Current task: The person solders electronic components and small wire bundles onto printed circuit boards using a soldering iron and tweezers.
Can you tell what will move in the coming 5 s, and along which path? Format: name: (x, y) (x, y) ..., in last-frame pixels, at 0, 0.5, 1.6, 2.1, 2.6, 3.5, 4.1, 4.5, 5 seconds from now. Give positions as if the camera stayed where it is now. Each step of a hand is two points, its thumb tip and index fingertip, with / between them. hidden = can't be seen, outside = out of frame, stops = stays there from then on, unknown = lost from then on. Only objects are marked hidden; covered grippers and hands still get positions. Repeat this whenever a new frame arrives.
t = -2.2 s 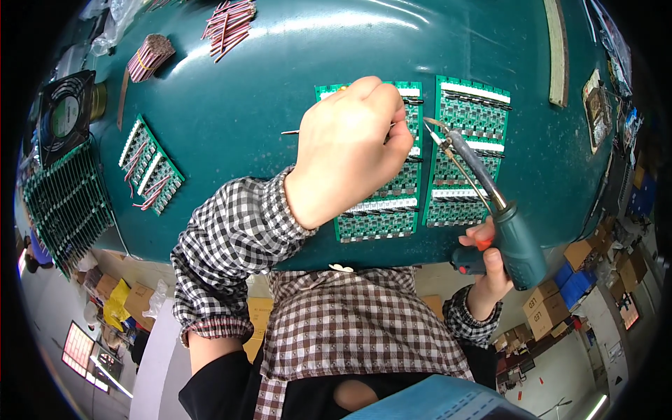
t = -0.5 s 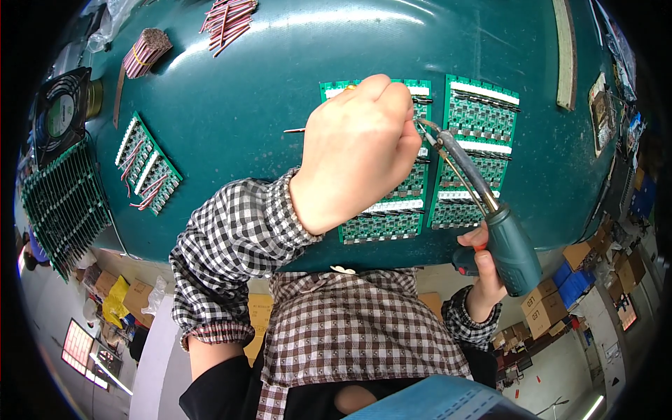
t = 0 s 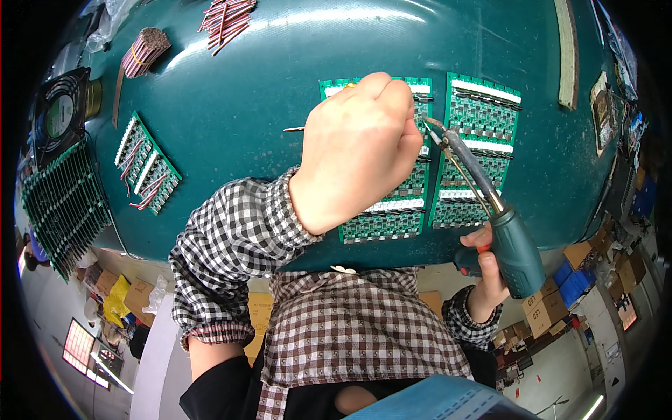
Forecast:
green soldering gun with orange trigger: (509, 235) (507, 235) (509, 234) (508, 235) (511, 238) (506, 235) (506, 236) (513, 239) (557, 224)
right hand: (483, 255)/(488, 223) (479, 254)/(487, 224) (478, 258)/(488, 230) (481, 256)/(490, 215) (480, 259)/(489, 225) (476, 258)/(489, 231) (474, 258)/(492, 223) (486, 261)/(492, 224) (554, 231)/(533, 199)

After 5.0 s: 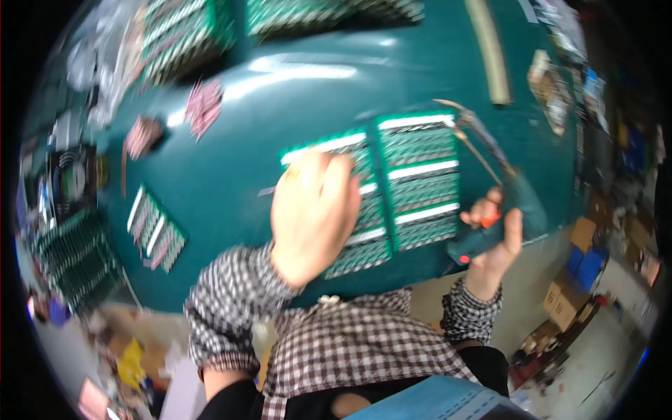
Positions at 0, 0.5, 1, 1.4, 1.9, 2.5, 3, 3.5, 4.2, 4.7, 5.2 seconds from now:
green soldering gun with orange trigger: (517, 204) (493, 161) (492, 164) (508, 167) (506, 174) (501, 170) (502, 173) (513, 200) (507, 188) (495, 198) (509, 201)
short red and white wire: hidden hidden hidden hidden (235, 115) (249, 129) (280, 128) (355, 159) hidden hidden (333, 175)
left hand: (350, 186)/(350, 174) (407, 242)/(421, 192) (401, 249)/(414, 200) (338, 200)/(342, 170) (225, 124)/(217, 123) (245, 134)/(238, 134) (280, 136)/(278, 135) (352, 163)/(348, 160) (390, 230)/(392, 219) (392, 235)/(393, 220) (336, 179)/(330, 174)
right hand: (515, 211)/(487, 191) (492, 164)/(472, 150) (490, 166)/(469, 155) (508, 172)/(485, 159) (508, 182)/(485, 172) (503, 177)/(484, 164) (506, 180)/(482, 169) (514, 216)/(490, 196) (511, 208)/(487, 186) (497, 209)/(478, 194) (510, 220)/(486, 198)

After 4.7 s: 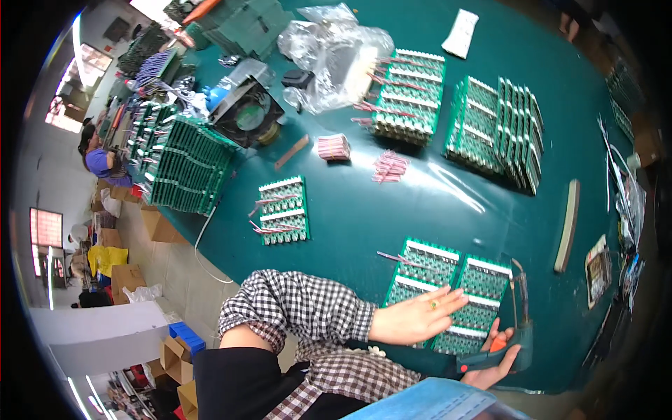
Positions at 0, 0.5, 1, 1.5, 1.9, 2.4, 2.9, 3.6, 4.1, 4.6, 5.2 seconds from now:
green soldering gun with orange trigger: (522, 338) (531, 341) (531, 342) (536, 339) (532, 345) (529, 339) (521, 349) (505, 356) stops
left hand: (438, 327)/(446, 316) (432, 264)/(431, 258) (438, 269)/(438, 264) (430, 255)/(430, 251) (434, 257)/(432, 253) (456, 272)/(457, 268) stops
right hand: (519, 347)/(511, 331) (526, 354)/(516, 333) (525, 353)/(516, 335) (531, 351)/(521, 330) (525, 356)/(518, 336) (522, 354)/(513, 334) (507, 360)/(507, 341) (483, 367)/(492, 347) (477, 367)/(489, 347) (478, 363)/(486, 349) (479, 366)/(492, 348)

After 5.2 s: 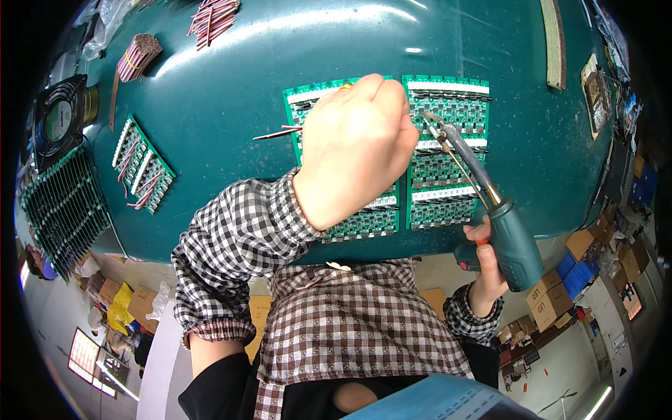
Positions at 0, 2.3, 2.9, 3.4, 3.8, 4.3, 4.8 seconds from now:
green soldering gun with orange trigger: (509, 230) (509, 229) (612, 209) (581, 226) (521, 221) stops
right hand: (482, 246)/(492, 212) (482, 249)/(492, 212) (603, 207)/(601, 203) (564, 226)/(569, 206) (500, 240)/(496, 210) (494, 244)/(496, 208) (494, 242)/(496, 207)

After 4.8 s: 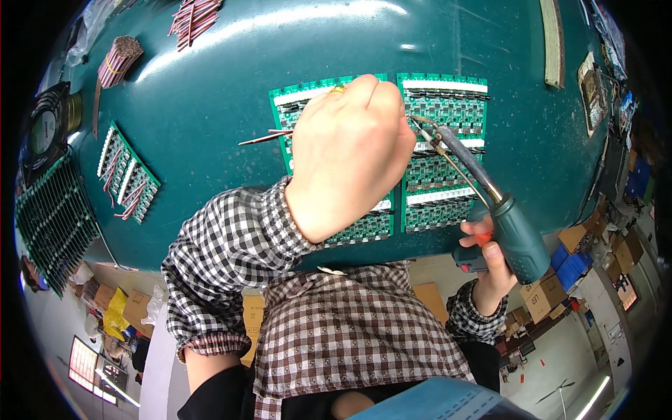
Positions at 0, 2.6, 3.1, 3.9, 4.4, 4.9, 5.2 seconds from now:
green soldering gun with orange trigger: (511, 224) (513, 228) (510, 229) (532, 222) (506, 190) (534, 176) (550, 181)
right hand: (488, 244)/(490, 208) (482, 253)/(491, 216) (480, 251)/(489, 222) (513, 243)/(508, 204) (499, 196)/(491, 173) (534, 181)/(517, 165) (548, 184)/(534, 167)

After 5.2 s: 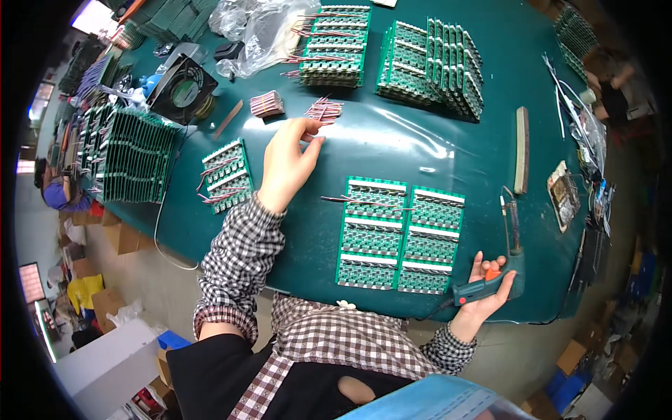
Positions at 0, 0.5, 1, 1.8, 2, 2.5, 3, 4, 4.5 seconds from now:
green soldering gun with orange trigger: (513, 267) (496, 276) (499, 266) (508, 267) (509, 272) (507, 263) (501, 257) (493, 256) (494, 259)
short red and white wire: hidden hidden hidden (351, 157) (357, 160) (382, 184) (393, 196) (442, 255) (404, 231)
left hand: (320, 141)/(317, 129) (307, 134)/(299, 133) (303, 126)/(296, 126) (356, 158)/(348, 155) (357, 160)/(349, 156) (374, 184)/(370, 178) (381, 201)/(384, 197) (412, 260)/(431, 249) (396, 236)/(401, 231)
right hand: (512, 269)/(500, 259) (493, 274)/(484, 264) (495, 270)/(485, 258) (506, 275)/(494, 263) (508, 280)/(494, 267) (507, 273)/(491, 260) (502, 268)/(484, 256) (463, 272)/(475, 247) (468, 267)/(476, 250)

